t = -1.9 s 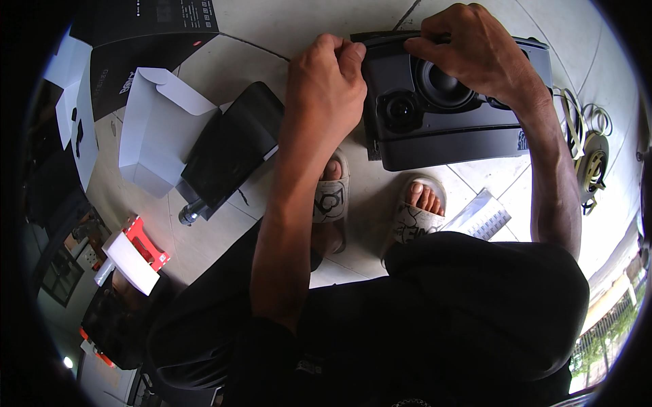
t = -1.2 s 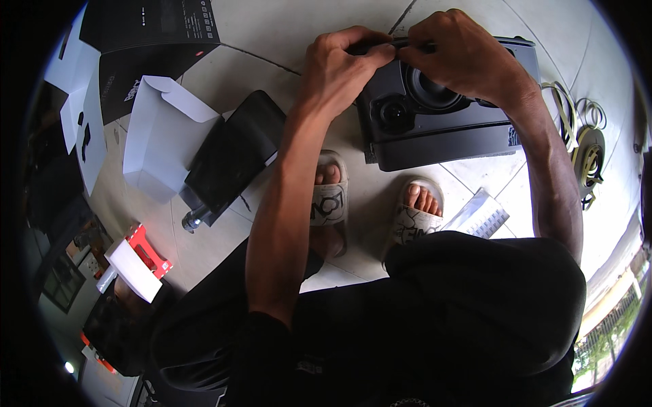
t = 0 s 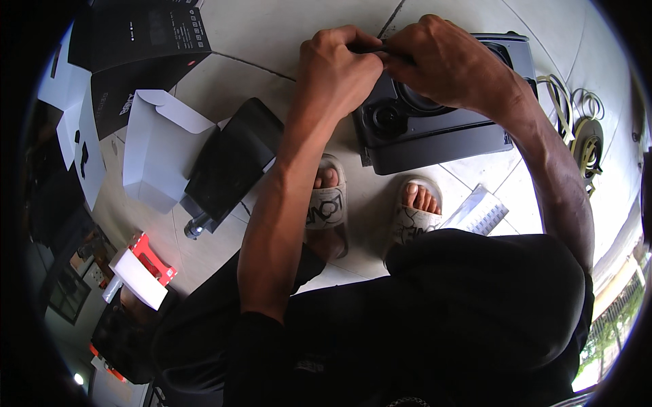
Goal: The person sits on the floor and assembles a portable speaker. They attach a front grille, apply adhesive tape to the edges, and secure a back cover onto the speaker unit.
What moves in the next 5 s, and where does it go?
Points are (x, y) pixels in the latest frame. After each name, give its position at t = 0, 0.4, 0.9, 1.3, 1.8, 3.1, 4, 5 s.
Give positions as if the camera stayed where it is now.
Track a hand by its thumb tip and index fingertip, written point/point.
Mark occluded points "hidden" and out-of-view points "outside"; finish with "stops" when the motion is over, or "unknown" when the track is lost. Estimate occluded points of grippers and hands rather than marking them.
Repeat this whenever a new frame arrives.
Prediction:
black portable speaker: (443, 110) (447, 97) (434, 95) (444, 99) stops
black foam tape strip with yellow backing: (382, 51) (530, 88) (521, 137) (463, 147) (503, 174) (419, 122) (476, 113) (514, 104)
left hand: (377, 57)/(372, 49) (384, 56)/(371, 46) (356, 59)/(351, 45) (457, 165)/(478, 126) (479, 177)/(469, 166) (403, 122)/(397, 112) (404, 117)/(407, 112) (452, 110)/(451, 105)
right hand: (391, 59)/(401, 66) (529, 116)/(524, 90) (520, 154)/(514, 144) (476, 165)/(470, 175) (527, 193)/(502, 196) (429, 123)/(440, 123) (520, 115)/(522, 118) (562, 106)/(561, 103)

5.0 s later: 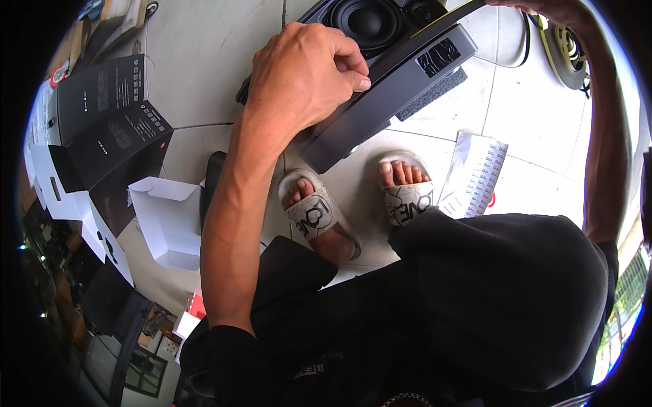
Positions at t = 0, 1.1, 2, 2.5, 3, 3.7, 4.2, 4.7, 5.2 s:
black foam tape strip with yellow backing: (428, 31) (455, 15) (423, 26) outside (522, 16) outside outside outside outside
left hand: (358, 78)/(354, 74) (418, 32)/(410, 26) (409, 31)/(396, 17) (390, 33)/(386, 26) (434, 16)/outside (460, 24)/(440, 6) outside outside outside
right hand: (490, 1)/outside outside (423, 31)/(424, 30) (446, 15)/(438, 14) (530, 28)/(508, 40) outside outside outside outside

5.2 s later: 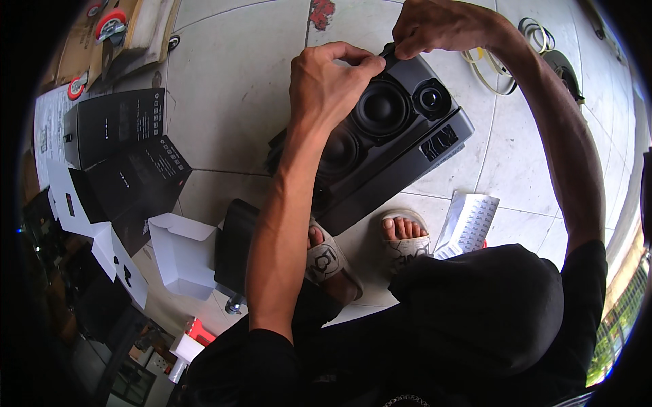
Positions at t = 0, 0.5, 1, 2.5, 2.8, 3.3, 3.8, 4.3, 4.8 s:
black portable speaker: (374, 137) (374, 137) (374, 137) (378, 148) (383, 144) (376, 148) (370, 155) (365, 117) (363, 111)
black foam tape strip with yellow backing: (391, 57) (409, 48) (419, 47) (506, 139) stops
left hand: (378, 64)/(368, 63) (379, 63)/(366, 65) (381, 63)/(370, 57) (407, 43)/(388, 38) (402, 63)/(389, 37) (338, 64)/(308, 47) (257, 163)/(268, 141) (349, 184)/(329, 166) (348, 162)/(332, 152)
right hand: (404, 57)/(420, 56) (419, 46)/(430, 39) (421, 47)/(424, 42) (462, 103)/(477, 80) (402, 132)/(432, 80) (446, 118)/(456, 91) (448, 136)/(453, 95) (412, 39)/(412, 15) (427, 101)/(416, 76)

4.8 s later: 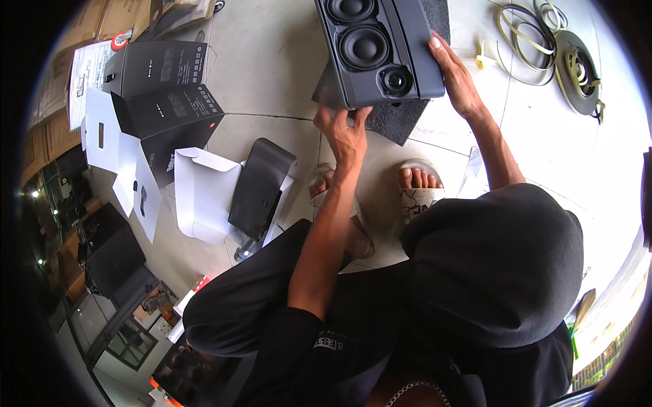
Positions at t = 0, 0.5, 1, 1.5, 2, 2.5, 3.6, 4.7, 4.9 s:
black portable speaker: (377, 43) (378, 35) (378, 35) (378, 35) (378, 35) (378, 35) (377, 67) stops
black foam tape strip with yellow backing: (484, 59) (484, 59) (501, 53) (447, 85) (409, 125) (345, 104) (332, 102) (388, 88) (383, 96)
left hand: (370, 108)/(355, 100) (345, 106)/(328, 87) (404, 65)/(397, 43) (439, 96)/(442, 72) (431, 132)/(435, 116) (350, 109)/(332, 86) (354, 97)/(334, 73) (350, 97)/(359, 76) (354, 97)/(368, 72)
right hand: (436, 45)/(432, 35) (450, 64)/(444, 51) (496, 56)/(501, 51) (454, 106)/(446, 106) (431, 134)/(428, 135) (387, 106)/(388, 101) (384, 102)/(387, 96) (442, 99)/(444, 95) (435, 108)/(439, 103)

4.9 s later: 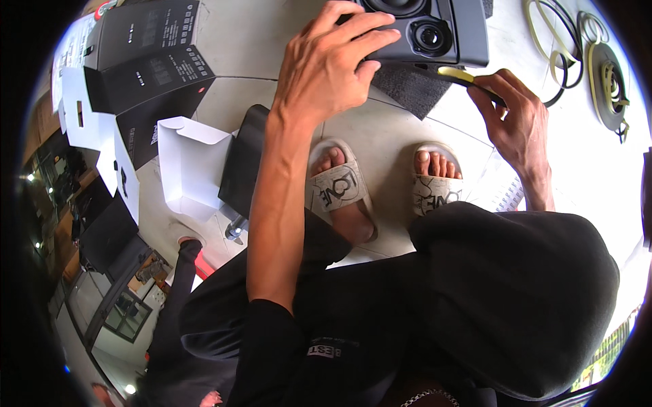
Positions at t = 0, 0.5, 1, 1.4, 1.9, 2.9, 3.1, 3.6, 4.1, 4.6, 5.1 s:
black portable speaker: (423, 27) (431, 24) (439, 33) (441, 35) (440, 37) (437, 36) (437, 35) (448, 30) (440, 10) outside (432, 5)
black foam tape strip with yellow backing: (456, 76) (440, 103) (412, 101) (433, 88) (425, 72) (444, 62) (444, 62) (451, 62) (453, 63) (504, 149) (500, 25)
left hand: (378, 64)/(401, 36) (380, 60)/(411, 32) (382, 58)/(416, 40) (386, 58)/(415, 40) (382, 64)/(412, 44) (381, 65)/(413, 43) (385, 64)/(414, 42) (441, 61)/(456, 27) (445, 58)/(468, 27) (451, 60)/(471, 24) (416, 57)/outside
right hand: (474, 92)/(477, 87) (446, 113)/(453, 101) (418, 119)/(433, 122) (428, 94)/(435, 80) (436, 83)/(445, 85) (450, 70)/(463, 82) (450, 68)/(462, 81) (455, 67)/(465, 79) (457, 84)/(463, 78) (503, 143)/(503, 151) (454, 54)/(488, 24)

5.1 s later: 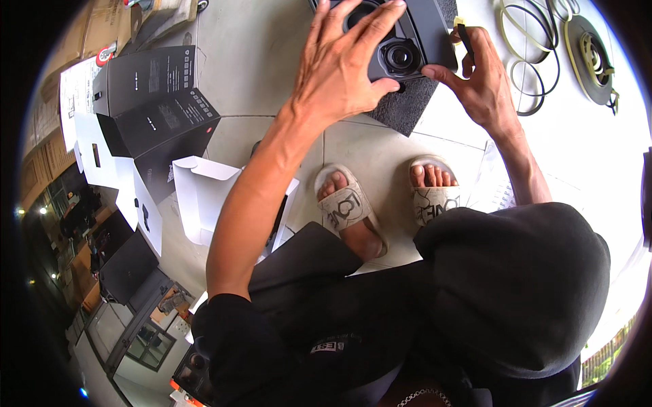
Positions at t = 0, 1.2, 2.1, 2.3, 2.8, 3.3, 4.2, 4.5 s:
black portable speaker: (392, 33) (374, 22) (375, 54) (364, 49) (367, 12) (369, 16) (369, 16) (379, 48)
black foam tape strip with yellow backing: (463, 33) (453, 126) (521, 78) (479, 9) outside (458, 103) (379, 67) (375, 62)
left hand: (390, 82)/(402, 3) outside (258, 87)/(292, 71) (331, 128)/(356, 104) (448, 113)/(411, 84) (452, 124)/(454, 82) (365, 80)/(352, 72) (365, 65)/(352, 45)
right hand: (425, 71)/(452, 34) (447, 122)/(438, 119) (509, 6)/(487, 4) outside unknown

